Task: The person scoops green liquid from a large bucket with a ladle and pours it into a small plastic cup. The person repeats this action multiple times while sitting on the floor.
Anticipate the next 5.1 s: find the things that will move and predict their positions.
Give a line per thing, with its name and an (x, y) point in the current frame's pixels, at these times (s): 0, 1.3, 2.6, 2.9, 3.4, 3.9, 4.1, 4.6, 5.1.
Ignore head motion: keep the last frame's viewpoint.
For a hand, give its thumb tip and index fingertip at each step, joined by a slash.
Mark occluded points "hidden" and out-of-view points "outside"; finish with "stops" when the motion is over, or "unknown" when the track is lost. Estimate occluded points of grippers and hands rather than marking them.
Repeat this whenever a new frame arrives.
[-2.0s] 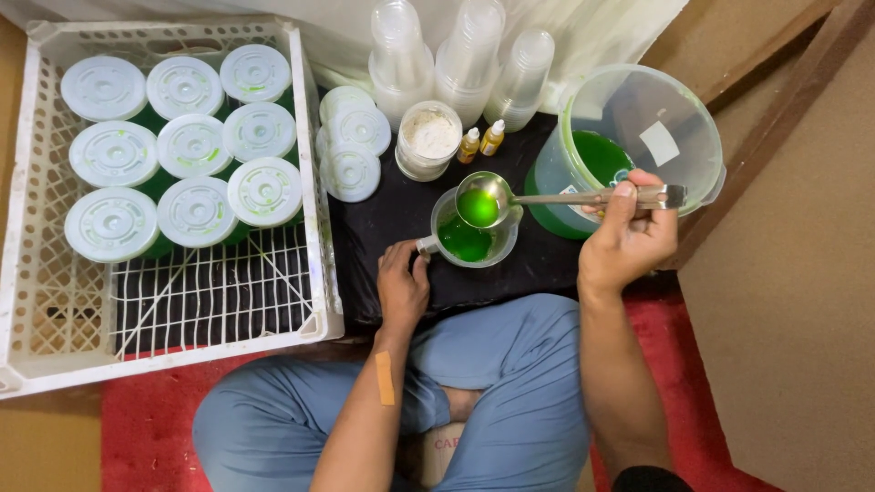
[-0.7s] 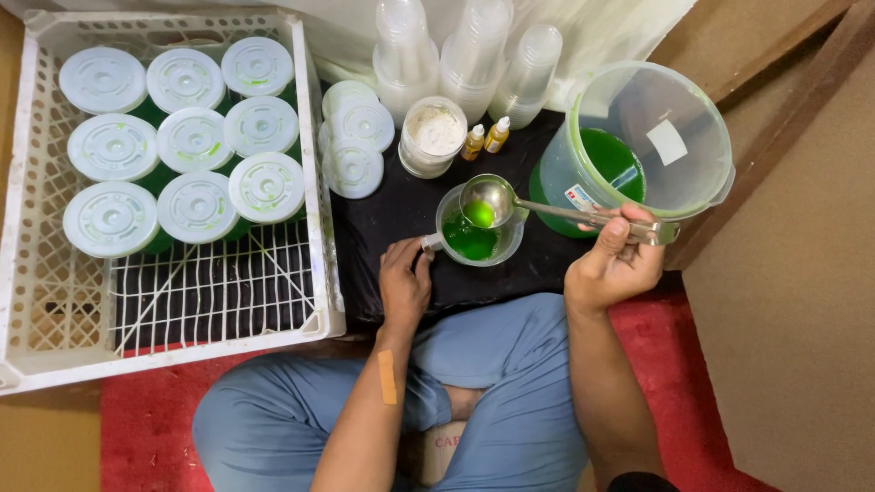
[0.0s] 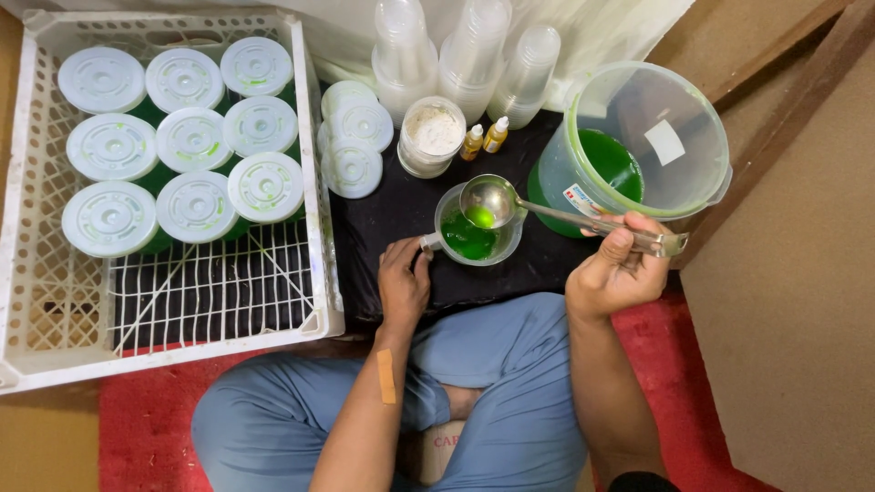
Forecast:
metal ladle: (554, 213) (549, 237) (688, 174) (694, 149) (658, 141) (685, 142) (715, 131) (606, 164) (555, 196)
right hand: (631, 231)/(631, 218) (592, 280)/(600, 261) (812, 209)/(821, 205) (769, 141)/(776, 139) (710, 117)/(701, 109) (793, 116)/(781, 108) (844, 111)/(835, 94) (720, 128)/(715, 107) (636, 179)/(642, 164)

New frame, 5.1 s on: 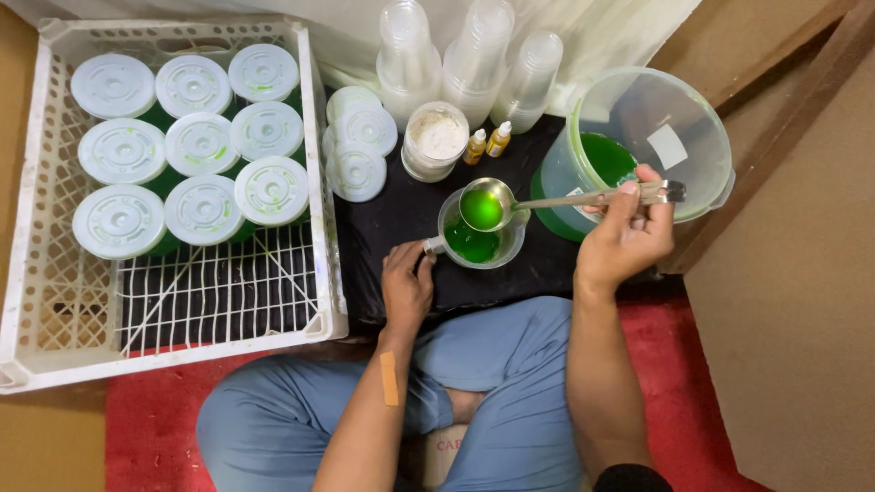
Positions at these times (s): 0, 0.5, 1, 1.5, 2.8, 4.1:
metal ladle: (556, 202) (556, 211) (558, 216) (558, 218) (553, 235) (543, 258)
right hand: (636, 187)/(643, 171) (631, 209)/(639, 196) (640, 223)/(647, 209) (638, 232)/(646, 217) (613, 266)/(620, 246) (564, 323)/(574, 309)

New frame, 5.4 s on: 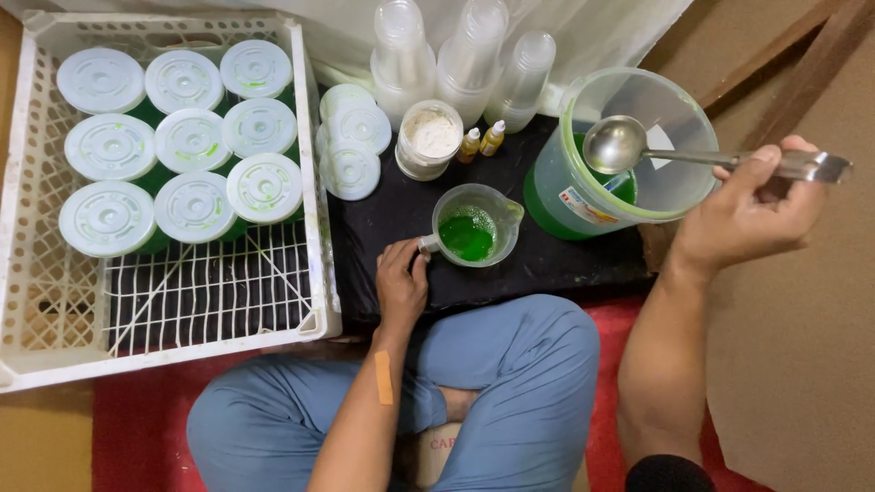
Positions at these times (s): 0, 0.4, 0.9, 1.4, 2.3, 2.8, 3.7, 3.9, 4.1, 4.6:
metal ladle: (694, 157) (656, 151) (669, 154) (717, 141) (571, 181) (554, 196) (544, 211) stops
right hand: (781, 156)/(788, 142) (699, 120)/(706, 107) (755, 124)/(753, 119) (847, 120)/(852, 104) (668, 147)/(665, 138) (636, 177)/(644, 165) (614, 203)/(620, 193) (616, 207)/(623, 198) (619, 210)/(627, 201) (625, 216)/(635, 209)

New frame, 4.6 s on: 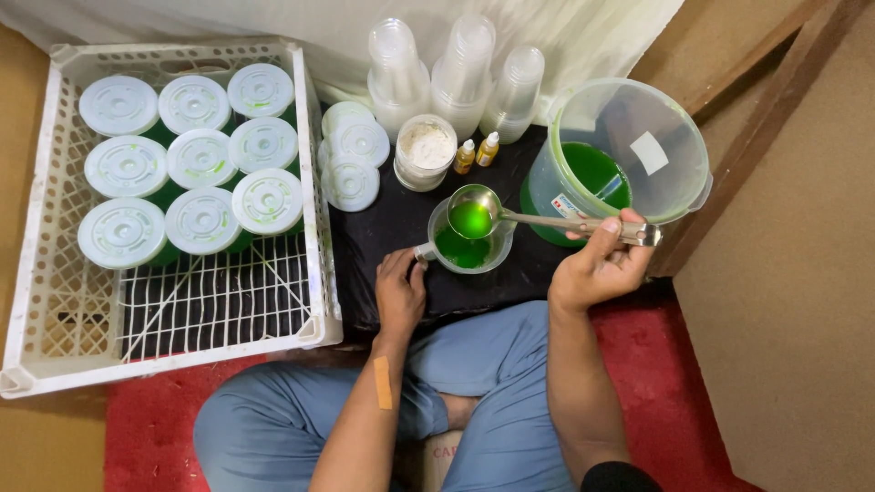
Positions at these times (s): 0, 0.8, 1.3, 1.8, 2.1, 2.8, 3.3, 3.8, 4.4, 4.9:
metal ladle: (540, 220) (542, 226) (542, 224) (543, 224) (545, 224) (545, 224) (547, 222) (548, 224) (544, 244) (541, 251)
right hand: (618, 221)/(628, 214) (626, 231)/(634, 223) (629, 237)/(636, 227) (631, 243)/(639, 230) (631, 245)/(637, 232) (628, 249)/(634, 237) (624, 263)/(627, 250) (625, 274)/(625, 264) (600, 311)/(601, 300) (597, 307)/(605, 292)

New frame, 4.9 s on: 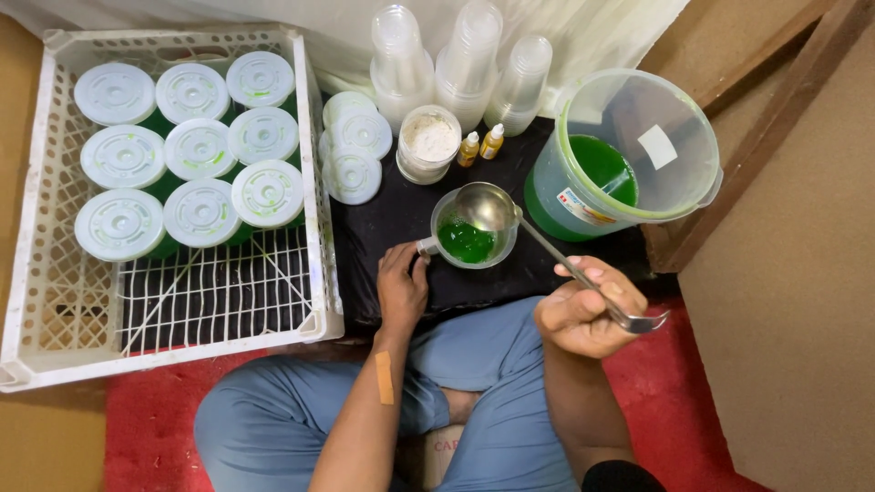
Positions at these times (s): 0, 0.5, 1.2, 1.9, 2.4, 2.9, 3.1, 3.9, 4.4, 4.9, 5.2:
metal ladle: (547, 246) (727, 136) (650, 143) (705, 124) (630, 152) (550, 207) (547, 210) (550, 216) (556, 218) stops
right hand: (604, 304)/(612, 288) (824, 139)/(843, 127) (704, 105)/(686, 114) (832, 96)/(823, 86) (752, 117)/(744, 102) (631, 192)/(633, 179) (624, 201)/(627, 188) (634, 222)/(639, 210) (644, 229)/(649, 217) (645, 234)/(649, 224) (649, 238)/(653, 228)

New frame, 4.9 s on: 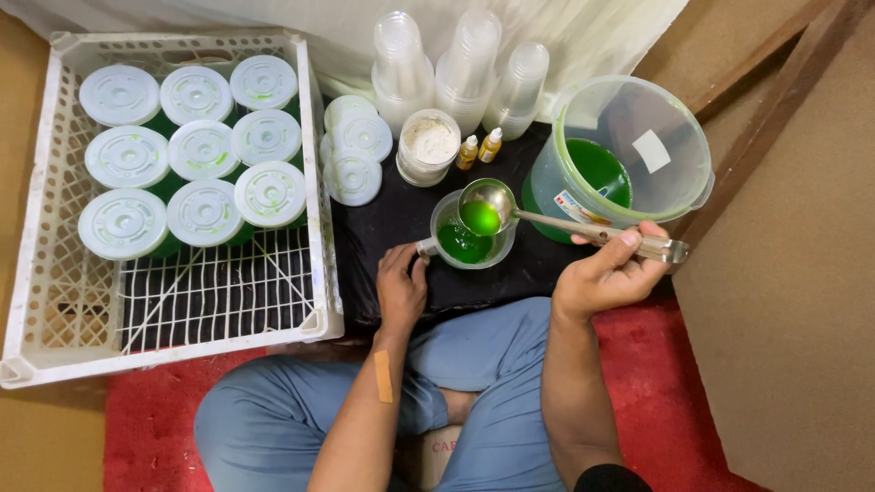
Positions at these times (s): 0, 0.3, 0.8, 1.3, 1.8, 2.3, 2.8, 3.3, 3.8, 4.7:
metal ladle: (554, 221) (555, 223) (554, 225) (554, 226) (556, 228) (557, 230) (558, 231) (552, 239) (550, 244) (706, 169)
right hand: (640, 235)/(644, 225) (644, 239)/(647, 229) (642, 246)/(647, 235) (640, 252)/(646, 239) (637, 263)/(646, 251) (633, 274)/(643, 259) (626, 290)/(635, 273) (602, 306)/(613, 287) (594, 317)/(603, 298) (822, 211)/(858, 201)

